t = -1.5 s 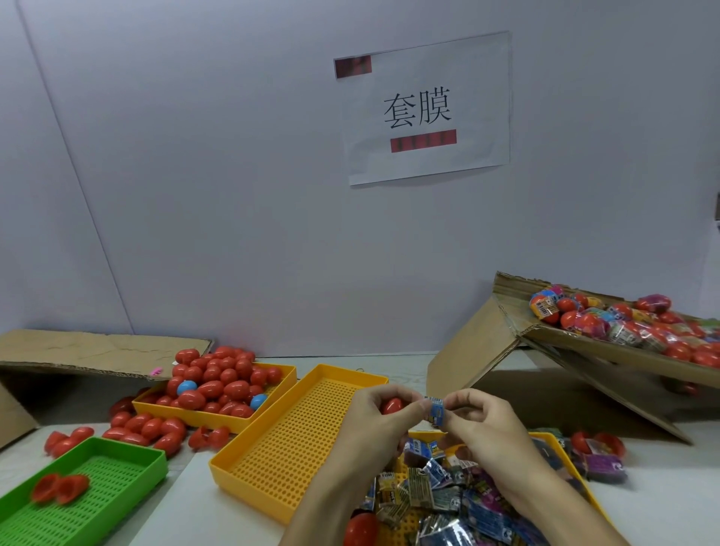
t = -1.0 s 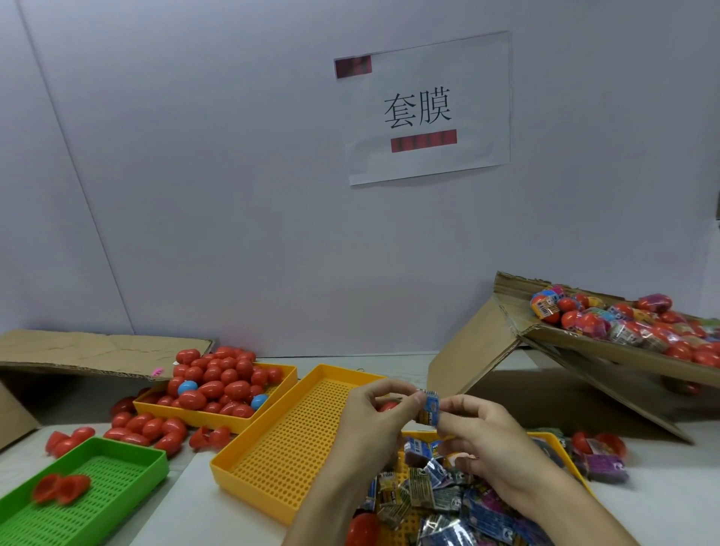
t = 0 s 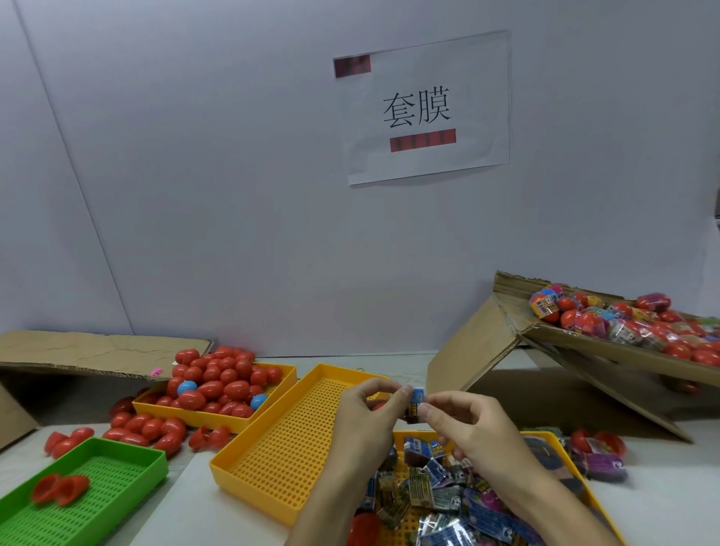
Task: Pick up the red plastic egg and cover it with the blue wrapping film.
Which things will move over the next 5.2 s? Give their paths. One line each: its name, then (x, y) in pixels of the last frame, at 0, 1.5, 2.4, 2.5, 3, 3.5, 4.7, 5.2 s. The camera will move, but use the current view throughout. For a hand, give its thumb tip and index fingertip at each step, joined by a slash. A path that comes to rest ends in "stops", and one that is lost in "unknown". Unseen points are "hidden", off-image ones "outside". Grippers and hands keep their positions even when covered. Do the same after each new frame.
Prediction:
red plastic egg: (380, 406) (396, 402) (413, 402) (414, 403) (410, 400) (415, 399) (424, 402) (419, 394)
blue wrapping film sleeve: (414, 405) (442, 406) (438, 402) (436, 400) (426, 398) (430, 399) (436, 402) (429, 387)
left hand: (412, 383)/(413, 393) (406, 402)/(407, 391) (406, 389)/(412, 386) (406, 390)/(415, 390) (423, 395)/(417, 389) (432, 404)/(419, 386) (441, 409)/(427, 390) (433, 394)/(428, 382)
right hand: (420, 405)/(412, 404) (447, 392)/(443, 393) (444, 387)/(439, 388) (443, 388)/(438, 388) (431, 406)/(427, 398) (437, 392)/(433, 391) (438, 385)/(433, 390) (435, 389)/(434, 378)

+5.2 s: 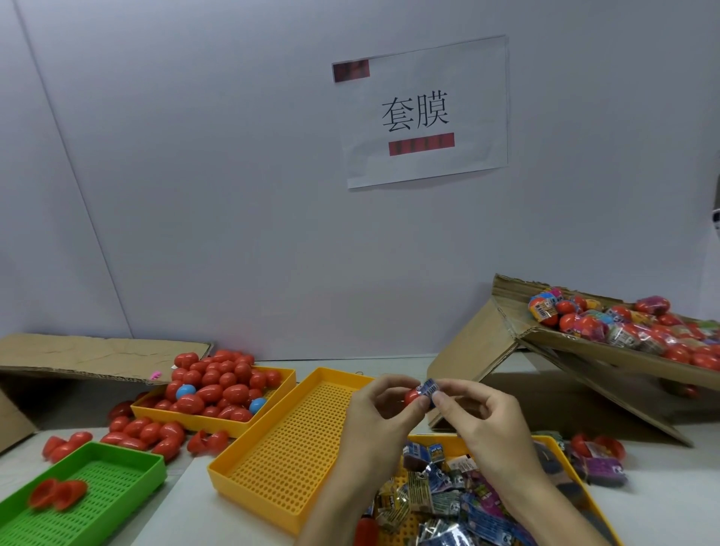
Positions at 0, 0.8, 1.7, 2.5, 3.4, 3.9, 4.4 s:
red plastic egg: (417, 399) (427, 404) (420, 402) (430, 405) (422, 412) (427, 410) (428, 402)
blue wrapping film sleeve: (428, 391) (432, 398) (419, 397) (431, 403) (420, 409) (426, 410) (428, 396)
left hand: (432, 398)/(426, 386) (423, 393)/(419, 396) (430, 394)/(448, 397) (424, 391)/(445, 403) (434, 398)/(452, 411) (418, 389)/(445, 409) (414, 386)/(434, 404)
right hand: (433, 393)/(433, 382) (410, 411)/(425, 372) (410, 419)/(416, 377) (415, 417)/(421, 375) (410, 428)/(413, 379) (411, 422)/(415, 373) (426, 415)/(419, 372)

